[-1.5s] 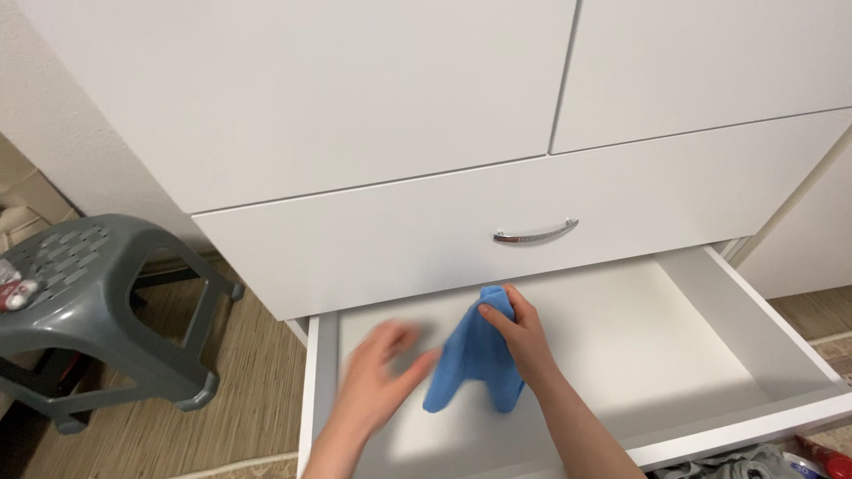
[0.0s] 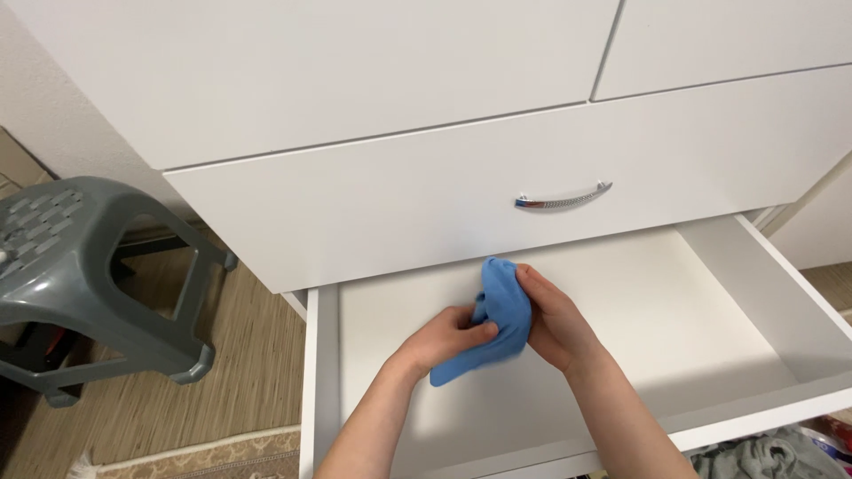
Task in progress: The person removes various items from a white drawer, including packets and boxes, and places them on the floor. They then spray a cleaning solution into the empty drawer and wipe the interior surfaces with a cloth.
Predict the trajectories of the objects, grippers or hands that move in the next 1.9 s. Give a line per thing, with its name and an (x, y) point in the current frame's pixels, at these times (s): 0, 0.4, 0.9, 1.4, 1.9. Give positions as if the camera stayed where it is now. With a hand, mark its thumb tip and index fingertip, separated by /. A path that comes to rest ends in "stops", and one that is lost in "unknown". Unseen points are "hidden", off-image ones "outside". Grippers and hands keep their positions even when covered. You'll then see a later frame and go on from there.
blue cleaning cloth: (495, 322) (484, 367) (472, 362) (473, 333) (493, 331)
left hand: (494, 320)/(490, 312) (480, 337)/(475, 337) (462, 317)/(468, 321) (475, 323)/(479, 304) (448, 342)/(412, 309)
right hand: (524, 270)/(499, 276) (489, 336)/(483, 346) (483, 339)/(476, 357) (492, 314)/(474, 327) (503, 292)/(488, 292)

